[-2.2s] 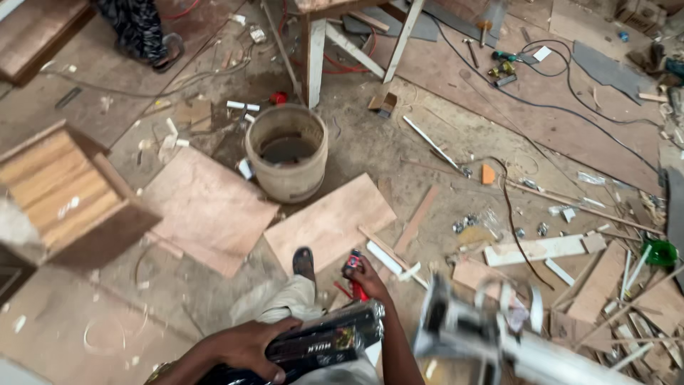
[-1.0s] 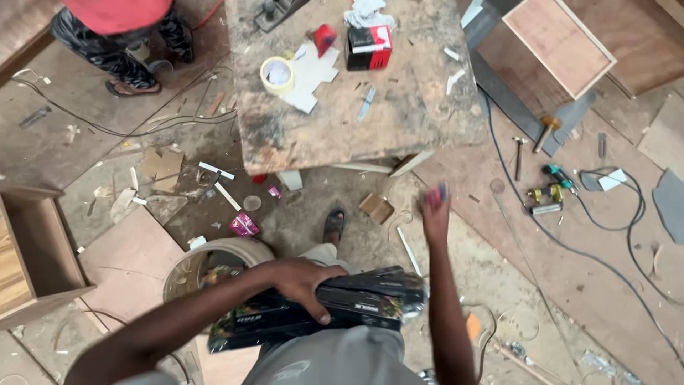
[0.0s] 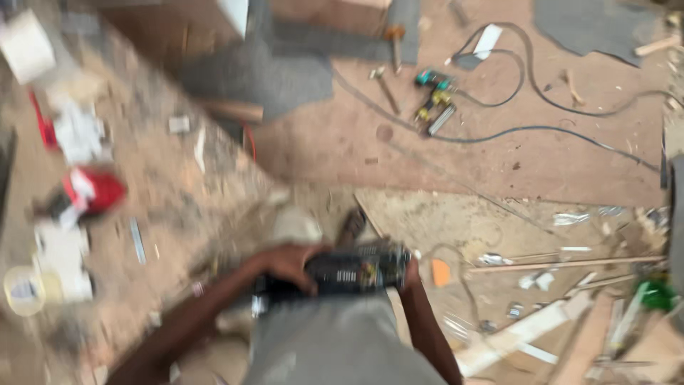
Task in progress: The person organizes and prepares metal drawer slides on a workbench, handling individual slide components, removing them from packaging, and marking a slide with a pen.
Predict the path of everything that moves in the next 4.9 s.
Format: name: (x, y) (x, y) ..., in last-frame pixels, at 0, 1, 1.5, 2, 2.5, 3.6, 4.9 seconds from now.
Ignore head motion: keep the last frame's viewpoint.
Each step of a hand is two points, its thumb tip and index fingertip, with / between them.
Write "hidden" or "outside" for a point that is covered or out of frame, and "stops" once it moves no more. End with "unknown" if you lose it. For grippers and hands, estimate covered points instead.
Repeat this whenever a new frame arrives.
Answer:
bundle of black packaged drawer slides: (331, 275) (329, 211) (266, 119) (214, 79) (200, 98) (235, 126) (189, 123)
single black packaged drawer slide: hidden hidden hidden hidden hidden (196, 76) (135, 63)
dark blue and red tape measure: hidden hidden (293, 16) outside (223, 9) outside outside
left hand: (311, 297)/(334, 250) (314, 232)/(331, 206) (242, 94)/(243, 88) (242, 50)/(186, 63) (241, 91)/(181, 86) (265, 80)/(203, 81) (166, 67)/(134, 84)
right hand: (401, 250)/(384, 245) (418, 168)/(393, 166) (286, 7)/(282, 28) outside (226, 11)/(232, 30) outside outside

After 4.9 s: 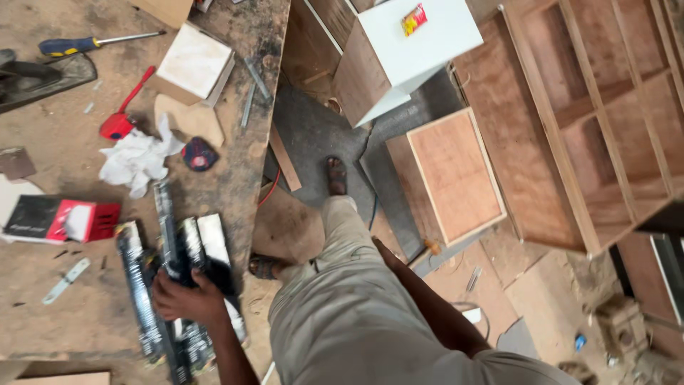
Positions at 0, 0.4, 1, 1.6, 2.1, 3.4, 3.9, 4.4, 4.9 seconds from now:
bundle of black packaged drawer slides: (180, 287) (167, 271) (167, 271) (167, 271) (167, 271) (172, 317) (178, 303) (158, 294) (158, 294)
single black packaged drawer slide: (168, 246) (151, 243) (151, 243) (151, 243) (151, 243) (192, 271) (216, 253) (229, 268) (259, 262)
yellow and red snack packet: (414, 19) (414, 19) (450, 11) (401, 25) stops
left hand: (193, 268)/(160, 271) (324, 260)/(306, 259) (363, 210)/(351, 218) (357, 186)/(348, 194) (329, 268)/(328, 264) (201, 367)/(208, 357) (172, 333)/(170, 321) (202, 330)/(200, 327) (237, 300)/(258, 307)
right hand: (361, 230)/(360, 236) (419, 65)/(419, 74) outside outside (481, 240)/(469, 216) (192, 286)/(163, 289) (204, 271)/(188, 270) (214, 286)/(199, 280) (245, 284)/(234, 275)

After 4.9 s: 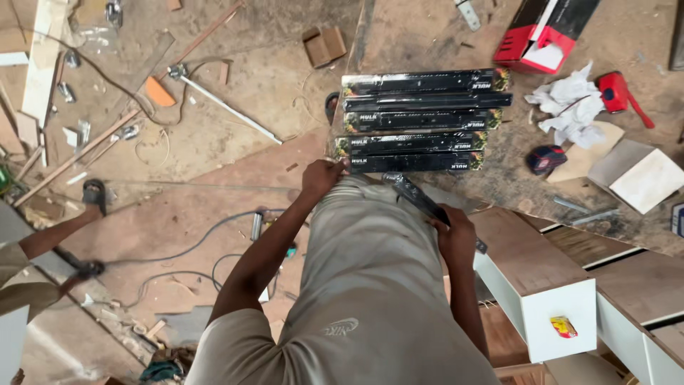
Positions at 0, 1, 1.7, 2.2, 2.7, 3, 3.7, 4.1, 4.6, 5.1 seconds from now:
bundle of black packaged drawer slides: (419, 121) (419, 121) (431, 94) (475, 102) stops
single black packaged drawer slide: (433, 212) (421, 235) (506, 268) (517, 227) (573, 184) (623, 150) (603, 155) (602, 153) (595, 144) (579, 131)
thin silver strip of nails: (572, 204) hidden hidden hidden hidden hidden (641, 174) outside outside (633, 168)
left hand: (346, 163)/(333, 181) (341, 167)/(323, 170) (370, 134)/(345, 126) (487, 209)/(481, 167) (634, 214)/(611, 190) outside/(667, 149) (670, 109)/(661, 119) (676, 116)/(665, 124) (669, 112)/(658, 119) (634, 98)/(631, 103)
right hand: (429, 218)/(435, 204) (420, 247)/(426, 230) (504, 276)/(511, 261) (519, 252)/(535, 238) (619, 169)/(639, 168) (602, 139)/(630, 135) (631, 189)/(633, 167) (678, 183)/outside outside (629, 167)/(648, 162)

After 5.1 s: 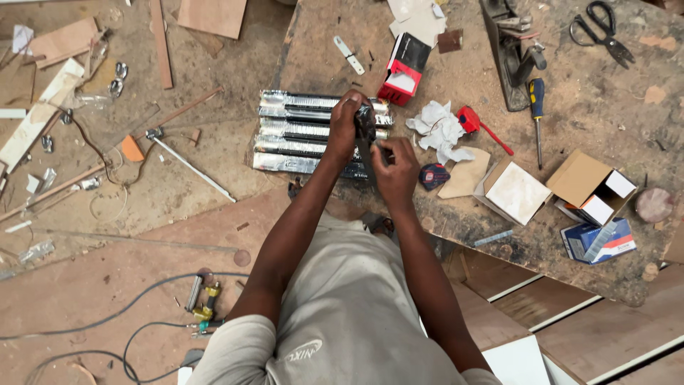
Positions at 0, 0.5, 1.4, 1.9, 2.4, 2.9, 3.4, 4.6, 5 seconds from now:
single black packaged drawer slide: (368, 139) (355, 136) (353, 136) (346, 134) (341, 134) (335, 137) (349, 139) (379, 151) (382, 149)
thin silver strip of nails: (377, 148) (377, 166) (391, 179) (389, 188) (393, 194) (393, 198) hidden (472, 216) (472, 216)
left hand: (357, 96)/(368, 106) (334, 92)/(347, 101) (316, 80)/(330, 92) (309, 76)/(324, 90) (298, 72)/(313, 85) (288, 72)/(300, 82) (306, 84)/(321, 93) (370, 139)/(376, 125) (376, 128)/(383, 124)
right hand: (375, 147)/(383, 142) (373, 166)/(380, 163) (378, 181)/(384, 178) (380, 189)/(386, 185) (384, 195)/(390, 191) (385, 199)/(391, 195) (441, 202)/(458, 193) (385, 180)/(392, 179) (385, 181)/(392, 181)

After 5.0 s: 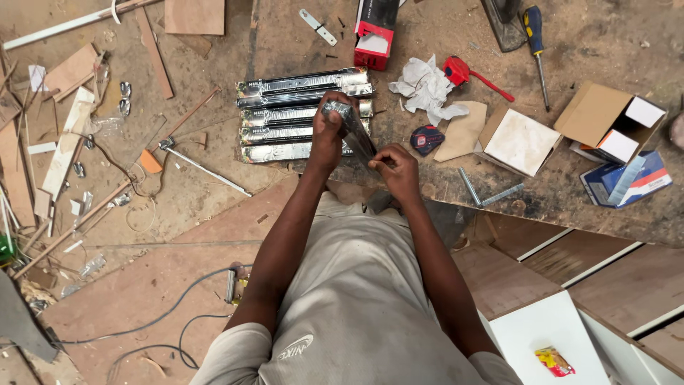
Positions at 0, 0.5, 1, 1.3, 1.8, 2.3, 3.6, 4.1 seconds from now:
single black packaged drawer slide: (355, 130) (355, 135) (359, 140) (359, 140) (362, 135) (364, 134) (365, 140) (370, 122)
left hand: (334, 112)/(348, 105) (340, 120)/(353, 107) (348, 121)/(360, 106) (347, 122)/(361, 108) (375, 138)/(359, 99) (375, 138)/(365, 98) (375, 120)/(384, 104) (375, 81)/(376, 82)
right hand: (369, 163)/(376, 161) (369, 150)/(376, 150) (364, 144)/(373, 141) (369, 141)/(373, 138) (375, 131)/(378, 133) (380, 129)/(382, 130) (386, 147)/(394, 144) (366, 144)/(385, 144)

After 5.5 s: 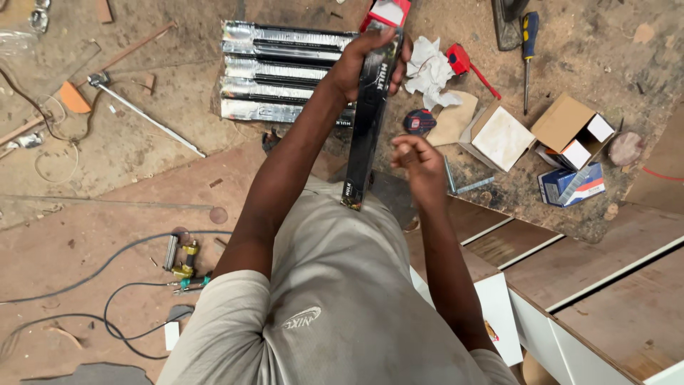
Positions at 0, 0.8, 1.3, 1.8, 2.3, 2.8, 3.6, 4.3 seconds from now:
single black packaged drawer slide: (369, 118) (358, 121) (359, 120) (358, 119) (353, 115) (346, 116) (275, 113) (313, 95)
left hand: (389, 28)/(405, 57) (365, 31)/(390, 53) (363, 32)/(390, 54) (365, 31)/(390, 54) (352, 28)/(378, 46) (340, 24)/(366, 40) (111, 47)/(152, 39) (297, 82)/(317, 68)
right hand: (402, 145)/(395, 144) (510, 150)/(499, 156) (359, 165)/(370, 149) (366, 160)/(369, 160) (392, 200)/(396, 200) (435, 213)/(433, 213) (513, 236)/(502, 229) (349, 154)/(349, 128)

